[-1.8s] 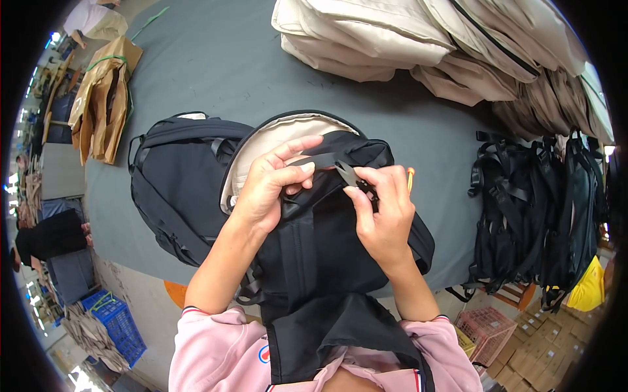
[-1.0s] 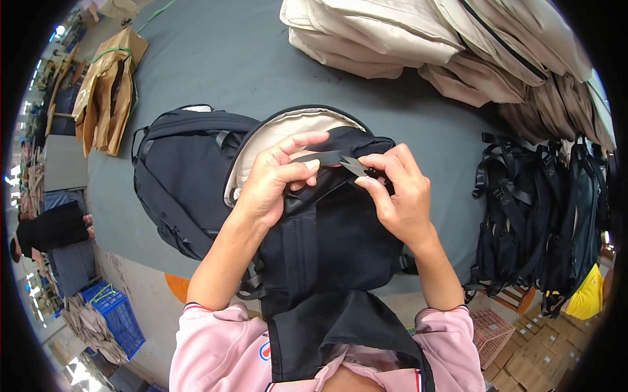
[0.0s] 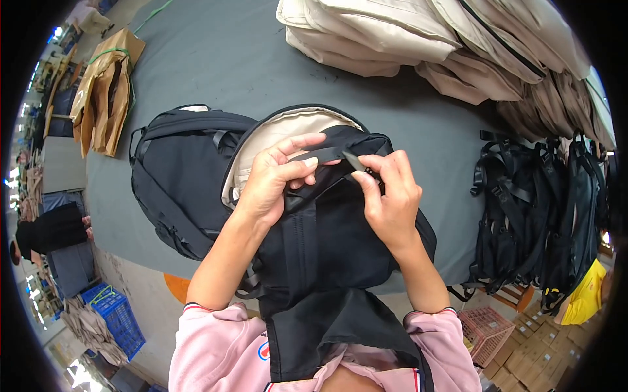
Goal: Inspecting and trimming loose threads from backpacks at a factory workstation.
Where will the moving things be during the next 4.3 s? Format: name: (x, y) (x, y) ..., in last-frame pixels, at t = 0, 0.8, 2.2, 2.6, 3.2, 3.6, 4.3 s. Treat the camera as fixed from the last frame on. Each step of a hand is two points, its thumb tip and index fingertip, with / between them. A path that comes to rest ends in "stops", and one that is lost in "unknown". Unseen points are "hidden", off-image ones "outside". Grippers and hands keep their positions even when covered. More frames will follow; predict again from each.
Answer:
black backpack with beige lining: (319, 216) (326, 208) (310, 204) (301, 204) (304, 209) (305, 209) (296, 209)
thread snips with orange cord: (362, 168) (378, 145) (367, 128) (362, 137) (336, 163) (356, 175) (328, 159)
left hand: (315, 163)/(320, 139) (346, 124)/(343, 140) (290, 128)/(313, 122) (294, 148)/(305, 125) (298, 148)/(309, 126) (299, 167)/(319, 141) (300, 155)/(315, 135)
right hand: (360, 171)/(367, 161) (359, 154)/(357, 151) (341, 127)/(350, 130) (334, 131)/(339, 127) (309, 172)/(318, 172) (340, 184)/(348, 180) (337, 167)/(332, 152)

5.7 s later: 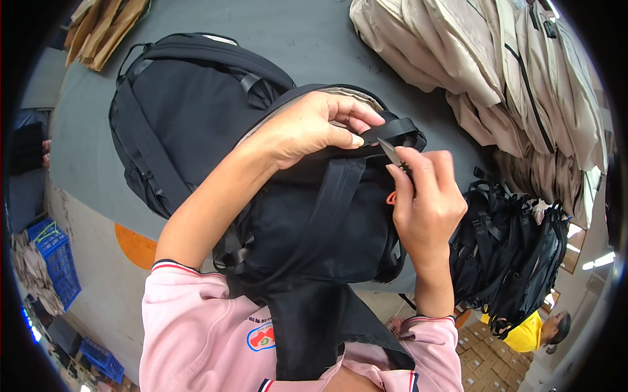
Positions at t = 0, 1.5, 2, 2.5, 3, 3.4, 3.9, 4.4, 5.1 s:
black backpack with beige lining: (324, 196) (347, 183) (345, 184) (352, 179) (350, 176) (352, 172) (348, 184) (342, 211) (325, 195)
thread snips with orange cord: (397, 160) (397, 112) (396, 105) (441, 128) (416, 171) (410, 180) (407, 202) (394, 245) (391, 254)
left hand: (361, 146)/(379, 124) (370, 110)/(373, 100) (372, 109)/(373, 99) (356, 88)/(358, 79) (334, 130)/(314, 107) (363, 97)/(355, 79) (363, 112)/(355, 116) (438, 138)/(405, 133) (285, 169)/(277, 157)
right hand: (392, 172)/(403, 153) (401, 122)/(406, 104) (405, 119)/(406, 104) (429, 129)/(440, 121) (401, 167)/(403, 165) (394, 182)/(402, 144) (390, 198)/(407, 164) (368, 246)/(398, 195) (372, 254)/(386, 249)

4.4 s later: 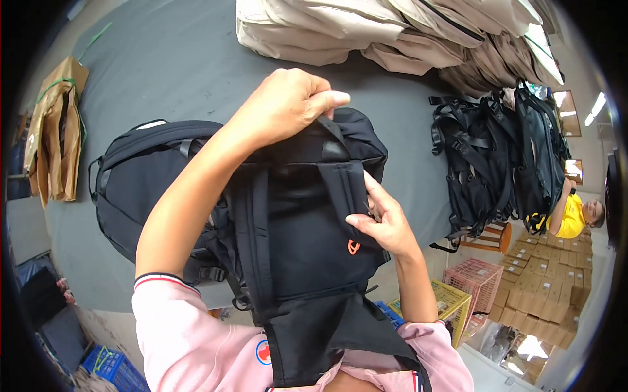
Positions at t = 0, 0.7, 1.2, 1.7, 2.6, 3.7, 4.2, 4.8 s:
black backpack with beige lining: (306, 208) (298, 202) (296, 199) (297, 194) (301, 227) (327, 229) (323, 230) (320, 225)
thread snips with orange cord: (372, 210) (383, 219) (385, 100) (376, 102) (329, 207) (397, 253) (378, 255) (380, 260)
left hand: (343, 100)/(317, 114) (246, 200)/(237, 194) (225, 98)/(230, 105) (214, 102)/(219, 109) (291, 201)/(305, 205) (360, 273)/(342, 256) stops
right hand: (349, 223)/(351, 167) (366, 228)/(377, 217) (373, 101)/(376, 106) (358, 105)/(358, 105) (309, 210)/(312, 193) (378, 257)/(379, 260) (368, 261)/(379, 246) (373, 263)/(385, 252)

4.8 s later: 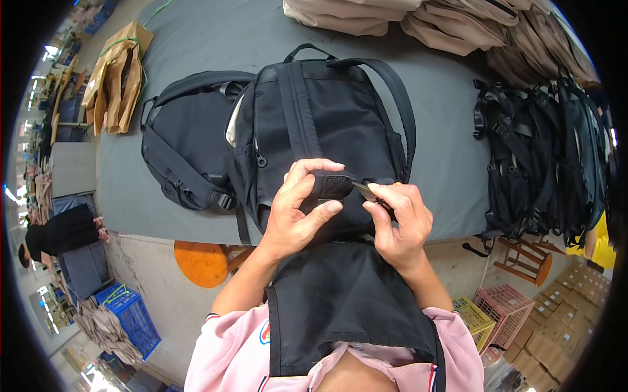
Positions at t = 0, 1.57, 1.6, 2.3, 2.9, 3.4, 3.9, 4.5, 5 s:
black backpack with beige lining: (314, 145) (325, 139) (326, 139) (328, 138) (326, 140) (325, 144) (312, 153) (320, 155) (314, 158)
thread snips with orange cord: (372, 196) (362, 188) (363, 188) (367, 192) (379, 195) (363, 199) (308, 199) (336, 136) (345, 187)
left hand: (344, 209)/(338, 187) (351, 201)/(342, 179) (351, 201)/(342, 179) (348, 201)/(345, 177) (346, 205)/(344, 182) (344, 214)/(339, 193) (270, 237)/(279, 218) (346, 213)/(326, 197) (282, 177)/(309, 180)
right hand: (366, 200)/(375, 184) (357, 195)/(371, 178) (357, 194)/(371, 178) (357, 198)/(371, 181) (371, 198)/(382, 184) (359, 203)/(367, 189) (296, 210)/(277, 196) (320, 136)/(308, 152) (343, 194)/(344, 177)

